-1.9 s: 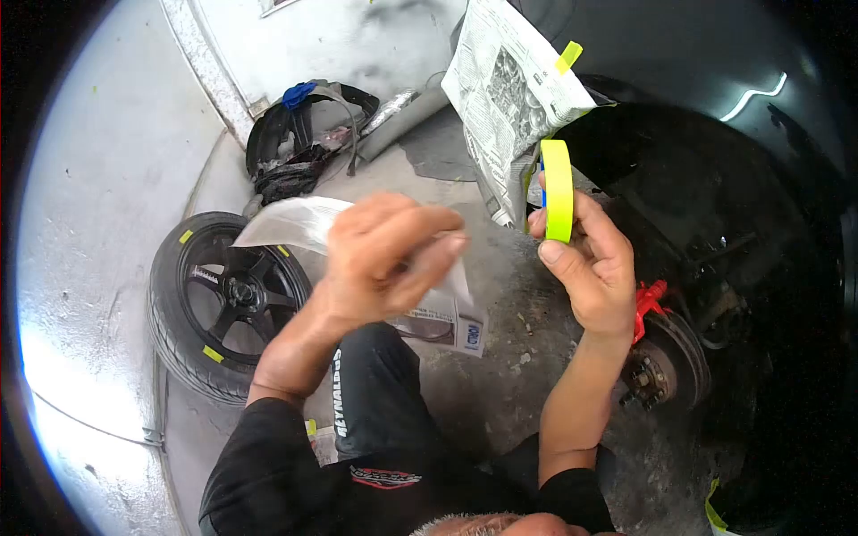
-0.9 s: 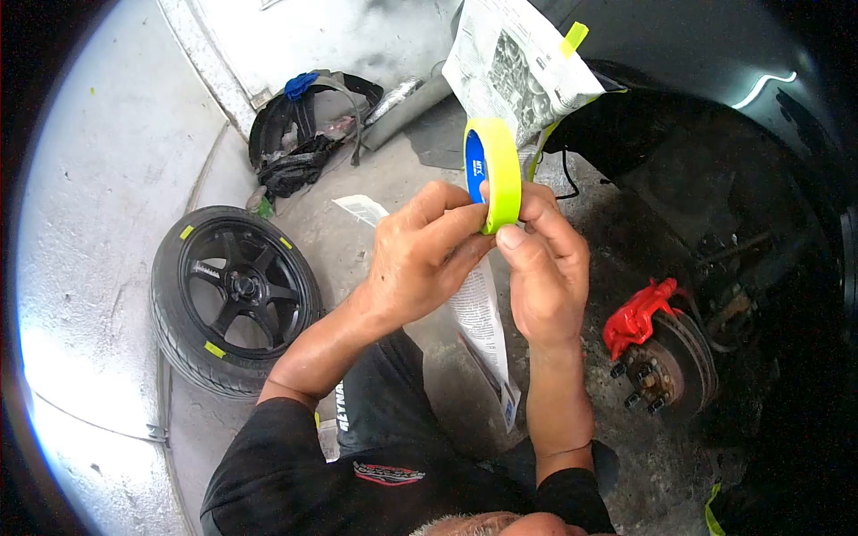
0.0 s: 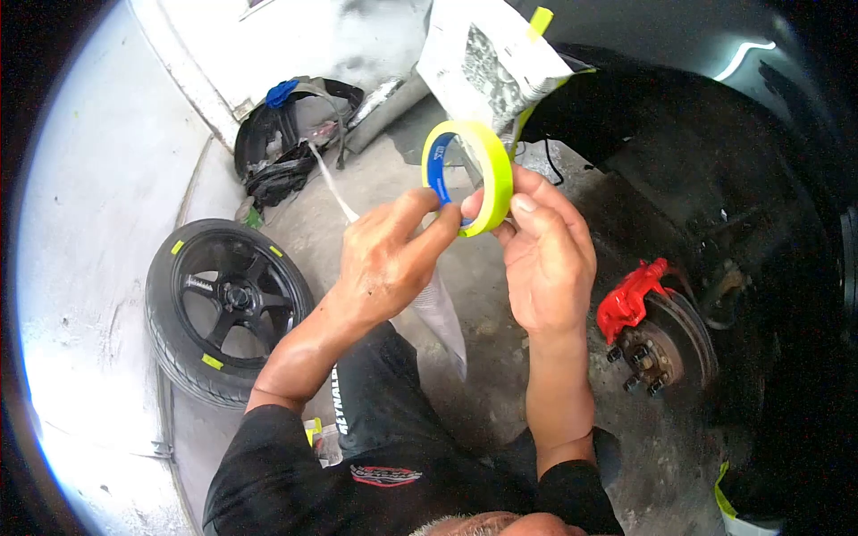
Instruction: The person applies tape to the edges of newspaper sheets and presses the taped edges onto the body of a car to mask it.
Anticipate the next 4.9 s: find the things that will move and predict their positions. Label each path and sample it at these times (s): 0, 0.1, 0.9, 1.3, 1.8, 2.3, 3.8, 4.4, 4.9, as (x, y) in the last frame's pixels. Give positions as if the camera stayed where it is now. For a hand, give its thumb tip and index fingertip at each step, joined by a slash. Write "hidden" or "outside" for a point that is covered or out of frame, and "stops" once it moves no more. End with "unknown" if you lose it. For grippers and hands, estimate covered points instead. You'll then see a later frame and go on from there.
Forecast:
large newspaper sheet: (426, 295) (426, 300) (389, 325) (435, 313) (436, 336) (428, 341) (436, 358) (404, 280) (364, 274)
roll of neon yellow masking tape: (466, 178) (468, 183) (441, 197) (428, 193) (423, 208) (394, 218) (410, 169) (465, 218) (414, 211)
left hand: (432, 237)/(451, 213) (428, 240)/(452, 215) (402, 259)/(432, 234) (377, 238)/(410, 218) (375, 236)/(402, 219) (366, 244)/(388, 225) (342, 207)/(353, 164) (354, 176)/(349, 169) (359, 174)/(360, 166)
right hand: (512, 204)/(493, 158) (508, 203)/(513, 154) (473, 235)/(484, 216) (471, 220)/(471, 184) (472, 231)/(485, 220) (411, 237)/(441, 210) (389, 241)/(411, 227) (444, 231)/(451, 237) (417, 267)/(416, 242)

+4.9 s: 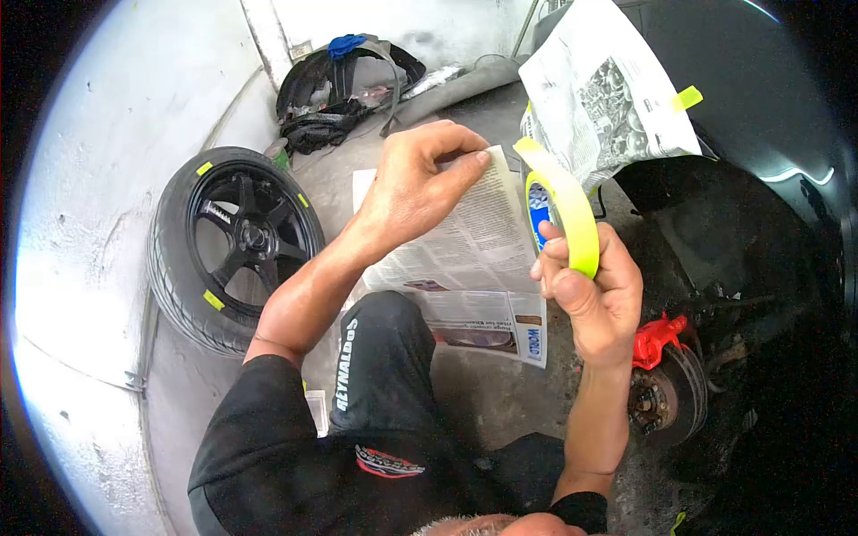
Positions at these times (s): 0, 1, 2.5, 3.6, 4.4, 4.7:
large newspaper sheet: (453, 261) (456, 243) (483, 252) (557, 292) (449, 255) (449, 253)
roll of neon yellow masking tape: (560, 225) (532, 226) (513, 243) (501, 261) (513, 260) (504, 262)
left hand: (482, 159)/(480, 151) (491, 112)/(481, 103) (396, 89)/(403, 78) (476, 244)/(471, 235) (439, 175)/(433, 167) (443, 183)/(439, 172)
right hand: (553, 280)/(547, 253) (543, 242)/(545, 199) (506, 245)/(511, 246) (497, 269)/(501, 267) (506, 267)/(519, 222) (500, 270)/(494, 238)

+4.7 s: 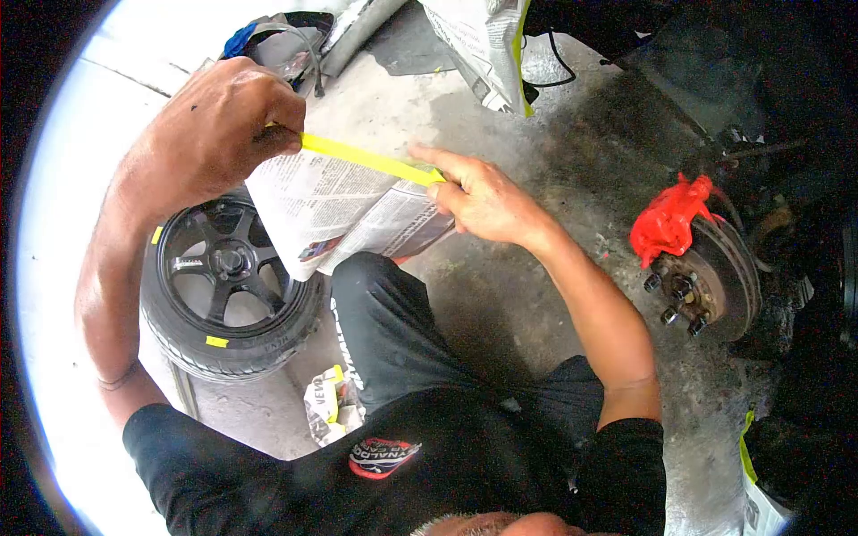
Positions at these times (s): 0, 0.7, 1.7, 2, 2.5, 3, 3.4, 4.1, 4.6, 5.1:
large newspaper sheet: (351, 208) (358, 204) (517, 187) (522, 188) (441, 248) (436, 239) (444, 275) (464, 247) (591, 172) (556, 144)
roll of neon yellow masking tape: (440, 180) hidden (474, 197) (484, 208) (505, 233) (590, 234) (589, 246) (654, 211) (632, 178) (571, 164)
left hand: (288, 143)/(275, 136) (278, 141)/(269, 139) (388, 217)/(390, 186) (394, 215)/(388, 203) (401, 227)/(389, 212) (396, 276)/(397, 270) (426, 333)/(432, 320) (403, 286)/(412, 269) (371, 208)/(379, 178) (460, 202)/(457, 171)
right hand: (436, 193)/(418, 157) (430, 174)/(433, 170) (409, 220)/(419, 210) (423, 213)/(432, 206) (510, 279)/(503, 191) (572, 256)/(571, 196) (587, 260)/(572, 218) (611, 246)/(603, 216) (558, 223)/(583, 214) (500, 202)/(512, 200)

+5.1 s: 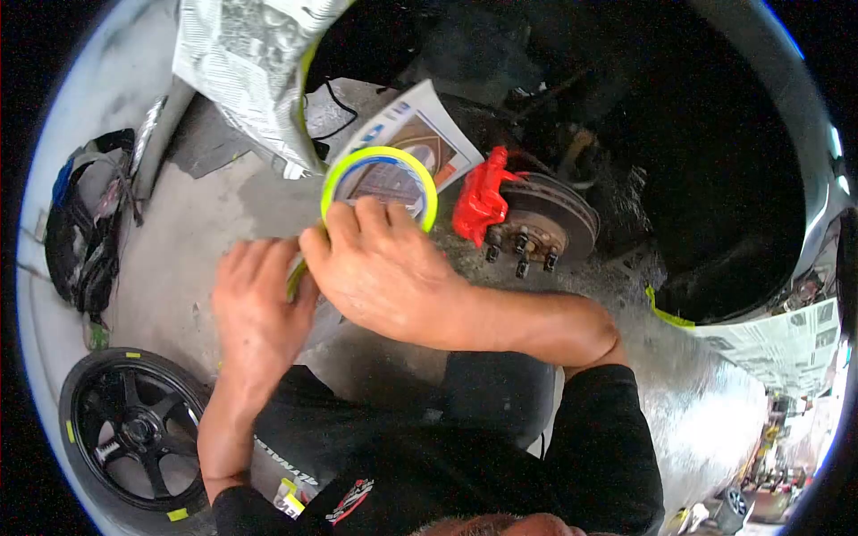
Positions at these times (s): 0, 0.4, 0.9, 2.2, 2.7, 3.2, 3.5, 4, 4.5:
large newspaper sheet: (362, 188) (322, 276) (296, 277) (311, 312) (324, 316) (334, 298) (322, 305) (334, 290) (403, 305)
roll of neon yellow masking tape: (379, 198) (406, 180) (386, 199) (469, 155) (521, 121) (504, 165) (510, 172) (613, 188) (670, 271)
left hand: (306, 272)/(294, 246) (313, 241)/(308, 211) (268, 245)/(261, 235) (332, 361)/(331, 329) (313, 370)/(305, 329) (255, 308)/(251, 286) (275, 327)/(272, 308) (262, 303)/(259, 286) (288, 287)/(295, 260)
right hand: (338, 256)/(346, 250) (359, 238)/(365, 227) (407, 268)/(354, 195) (467, 188)/(445, 165) (489, 185)/(473, 165) (498, 235)/(455, 183) (499, 223)/(472, 150) (609, 223)/(611, 191) (549, 414)/(611, 256)

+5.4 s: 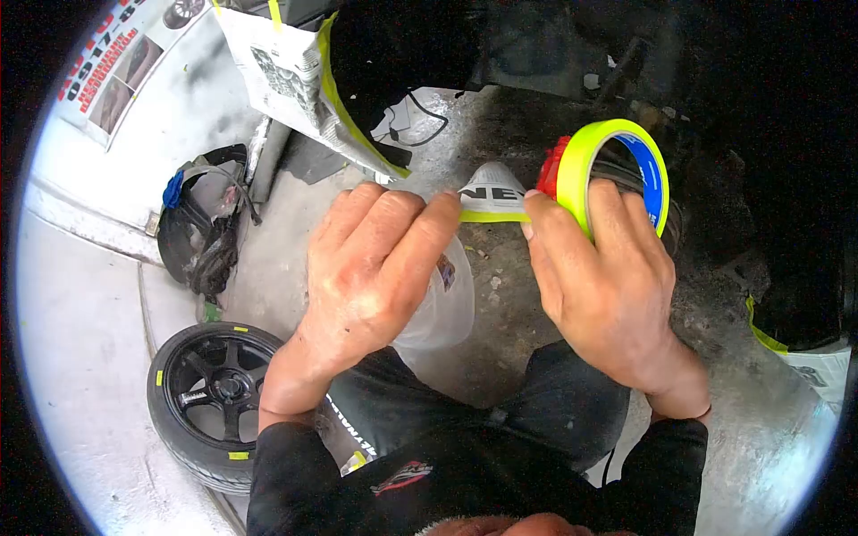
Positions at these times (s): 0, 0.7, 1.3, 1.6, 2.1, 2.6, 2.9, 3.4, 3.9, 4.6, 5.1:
large newspaper sheet: (449, 275) (486, 325) (590, 306) (596, 296) (591, 270) (506, 244) (504, 236) (516, 206) (560, 204) (532, 189) (595, 175)
roll of neon yellow masking tape: (613, 182) (631, 218) (740, 267) (765, 280) (750, 292) (709, 270) (701, 284) (759, 324) (701, 226) (658, 200) (704, 204)
left hand: (430, 230)/(446, 200) (428, 248)/(448, 202) (457, 322)/(453, 295) (458, 283)/(444, 271) (463, 260)/(446, 241) (235, 212)/(237, 195) (248, 183)/(253, 155) (346, 157)/(329, 133) (432, 137)/(459, 91) outside (248, 268)/(222, 190)
right hand: (545, 241)/(540, 203) (559, 291)/(588, 282) (693, 307)/(702, 276) (724, 309)/(727, 286) (717, 318)/(722, 303) (683, 301)/(685, 289) (678, 305)/(679, 291) (764, 325)/(772, 304) (584, 282)/(636, 202) (586, 233)/(601, 222) (693, 166)/(709, 154)

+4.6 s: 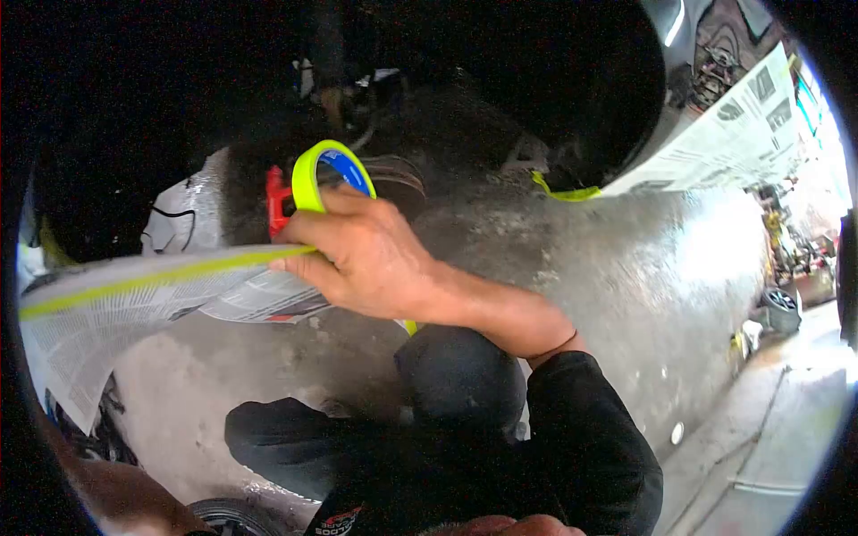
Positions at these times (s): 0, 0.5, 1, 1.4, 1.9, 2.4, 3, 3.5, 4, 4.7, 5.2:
large newspaper sheet: (174, 295) (206, 242) (302, 251) (355, 223) (343, 263) (325, 324) (273, 300) (532, 259) (566, 245) (550, 226) (543, 239)
roll of neon yellow masking tape: (334, 181) (368, 153) (416, 118) (503, 167) (633, 230) (622, 246) (548, 251) (748, 254) (774, 238) (699, 206) (667, 192)
right hand: (283, 264)/(294, 242) (272, 156)/(302, 121) (361, 196)/(367, 180) (430, 251)/(436, 200) (594, 247)/(601, 238) (603, 282)/(599, 220) (503, 278)/(506, 261) (715, 254)/(718, 242) (738, 217)/(745, 207) (665, 219)/(668, 205) (639, 236)/(636, 212)

